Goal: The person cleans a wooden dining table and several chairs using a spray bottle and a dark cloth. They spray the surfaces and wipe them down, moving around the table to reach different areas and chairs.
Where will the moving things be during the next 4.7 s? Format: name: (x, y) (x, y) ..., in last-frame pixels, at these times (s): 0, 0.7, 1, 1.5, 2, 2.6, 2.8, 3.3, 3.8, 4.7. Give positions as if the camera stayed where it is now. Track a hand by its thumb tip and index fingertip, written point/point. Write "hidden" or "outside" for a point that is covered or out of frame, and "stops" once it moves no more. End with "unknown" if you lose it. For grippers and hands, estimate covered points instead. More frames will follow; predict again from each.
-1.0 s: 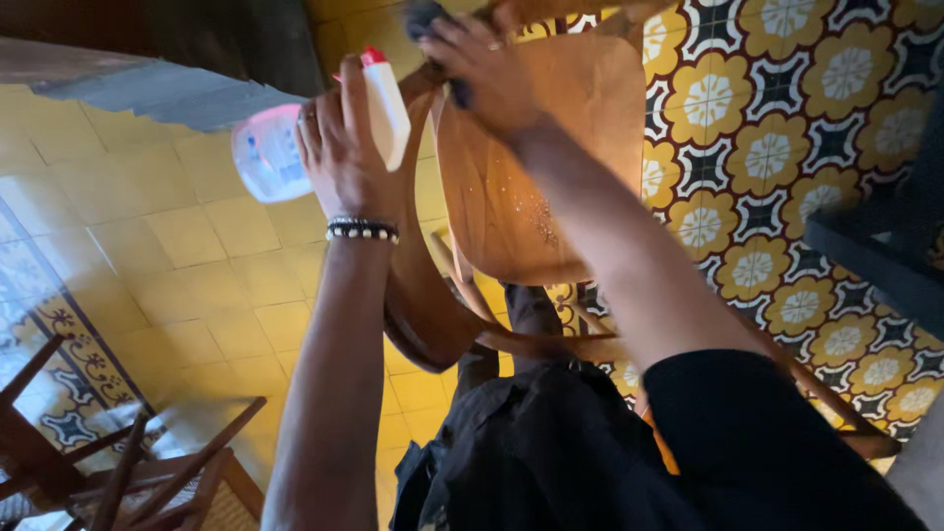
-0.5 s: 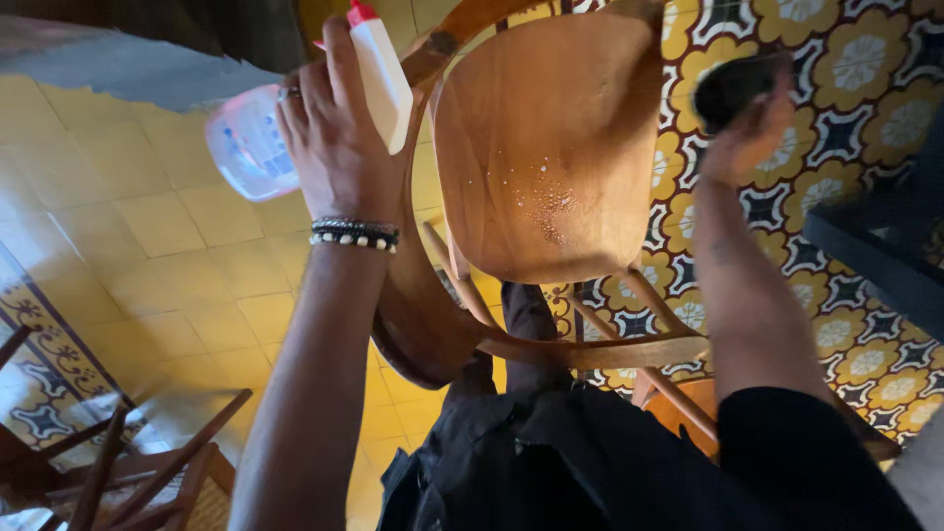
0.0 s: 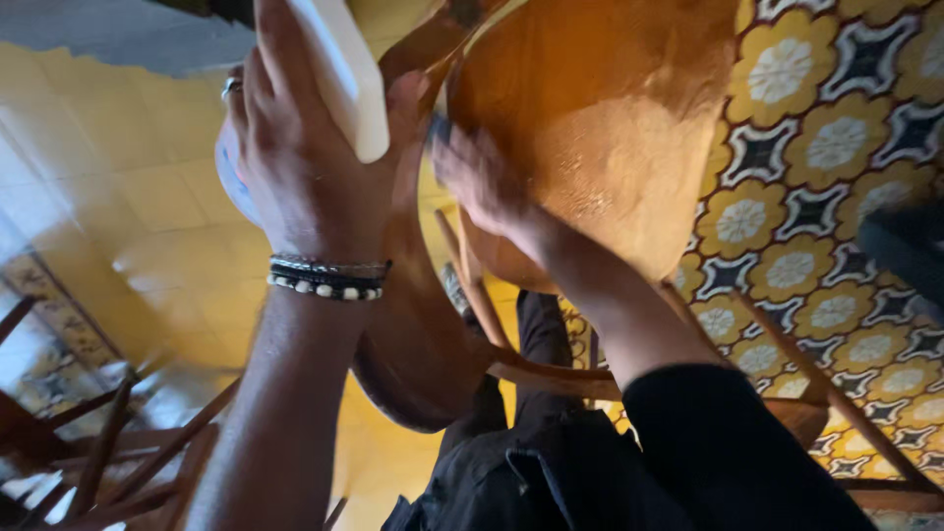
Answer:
spray bottle with white head and red nozzle: (302, 111) (312, 115) (315, 101) (307, 84) (311, 98) (327, 84) (321, 182) (573, 230) outside outside
dark cloth: (440, 136) (617, 150) (543, 266) (619, 263) (507, 269) (632, 340) (501, 378) (589, 374) (836, 396) outside
wooden chair with curved backrest: (568, 155) (570, 215) (583, 213) (609, 183) (656, 111) (648, 232) (636, 254) (819, 321) outside outside
left hand: (418, 84)/outside (405, 68)/(292, 22) (398, 79)/outside (405, 87)/outside (406, 84)/outside (440, 95)/outside (434, 128)/(426, 70) (716, 213)/(690, 164) outside outside
right hand: (445, 174)/(438, 121) (600, 201)/(607, 152) (557, 267)/(549, 224) (600, 210)/(650, 225) (519, 289)/(515, 250) (646, 348)/(659, 343) (536, 375)/(509, 365) (664, 375)/(641, 331) (918, 430)/(909, 398) outside

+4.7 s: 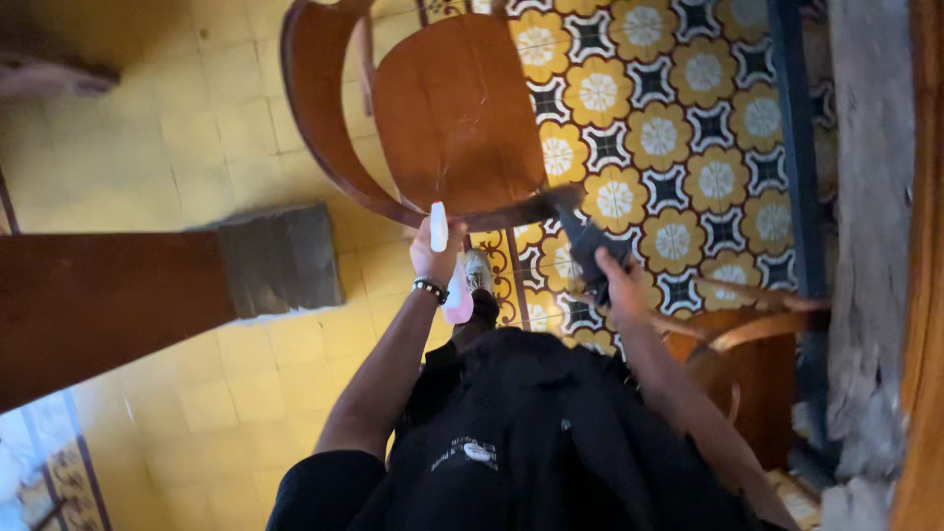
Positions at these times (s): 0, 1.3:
spray bottle with white head and red nozzle: (448, 268) (311, 186)
dark cloth: (593, 251) (338, 147)
left hand: (470, 213)/(456, 212) (297, 140)/(285, 149)
right hand: (601, 247)/(599, 244) (302, 123)/(314, 115)

